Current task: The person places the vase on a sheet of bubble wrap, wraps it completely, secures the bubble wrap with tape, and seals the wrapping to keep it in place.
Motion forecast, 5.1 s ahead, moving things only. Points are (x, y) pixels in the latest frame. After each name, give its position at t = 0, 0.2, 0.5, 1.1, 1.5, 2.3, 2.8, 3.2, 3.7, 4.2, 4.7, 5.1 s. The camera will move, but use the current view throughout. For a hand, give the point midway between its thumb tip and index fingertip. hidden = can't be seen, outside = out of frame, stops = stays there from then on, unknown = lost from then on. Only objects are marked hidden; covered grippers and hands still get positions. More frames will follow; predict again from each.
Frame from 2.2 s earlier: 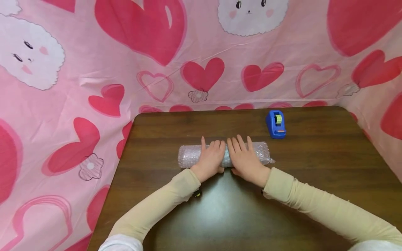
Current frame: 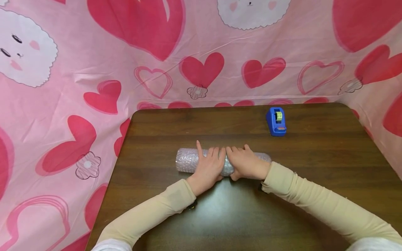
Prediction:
left hand: (223, 164) (223, 164) (223, 164) (222, 161) (224, 162) (224, 163) (224, 163) (224, 161) (224, 157) (223, 159) (216, 159) (223, 160)
right hand: (230, 167) (230, 168) (229, 165) (228, 161) (231, 162) (231, 165) (230, 163) (227, 159) (229, 157) (231, 160) stops

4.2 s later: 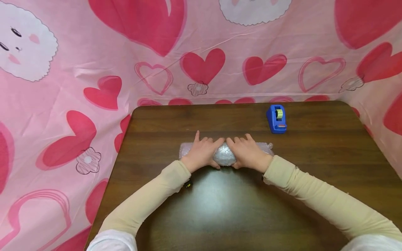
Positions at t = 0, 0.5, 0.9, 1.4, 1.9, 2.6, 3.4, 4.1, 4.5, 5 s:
vase rolled in bubble wrap: (225, 154) (226, 153) (225, 153) (226, 153) (228, 153) (225, 146) (224, 143) (226, 141) stops
left hand: (223, 156) (216, 156) (223, 157) (227, 154) (225, 155) (222, 152) (222, 148) stops
right hand: (231, 157) (232, 157) (231, 157) (231, 156) (232, 153) (256, 130) (291, 118) (285, 123) stops

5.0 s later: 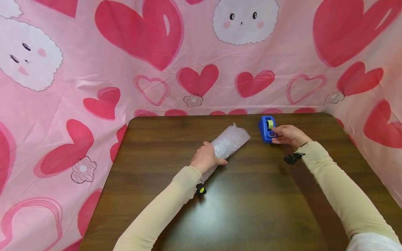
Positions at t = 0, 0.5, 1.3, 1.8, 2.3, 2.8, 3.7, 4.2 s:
right hand: (273, 131) (278, 139) (279, 134) (276, 136) (277, 134) (275, 134) (276, 138) (276, 134)

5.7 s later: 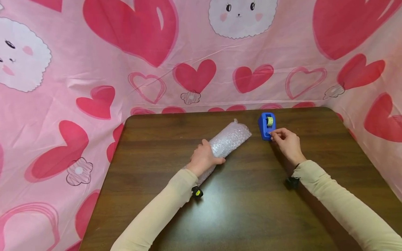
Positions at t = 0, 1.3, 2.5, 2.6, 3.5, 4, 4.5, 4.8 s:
right hand: (274, 133) (272, 139) (250, 142) (249, 141) (227, 139) (225, 148) (223, 149) (227, 151)

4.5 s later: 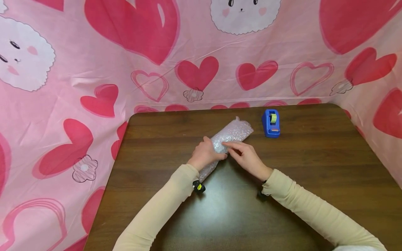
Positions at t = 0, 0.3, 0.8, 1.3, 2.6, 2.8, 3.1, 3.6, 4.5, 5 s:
vase rolled in bubble wrap: (221, 143) (220, 143) (220, 143) (219, 143) (220, 143) (219, 143) (220, 144) (219, 143) (219, 149) (218, 152)
right hand: (226, 148) (230, 150) (232, 152) (231, 152) (228, 154) (228, 154) (227, 155) (226, 157) (232, 161) (237, 163)

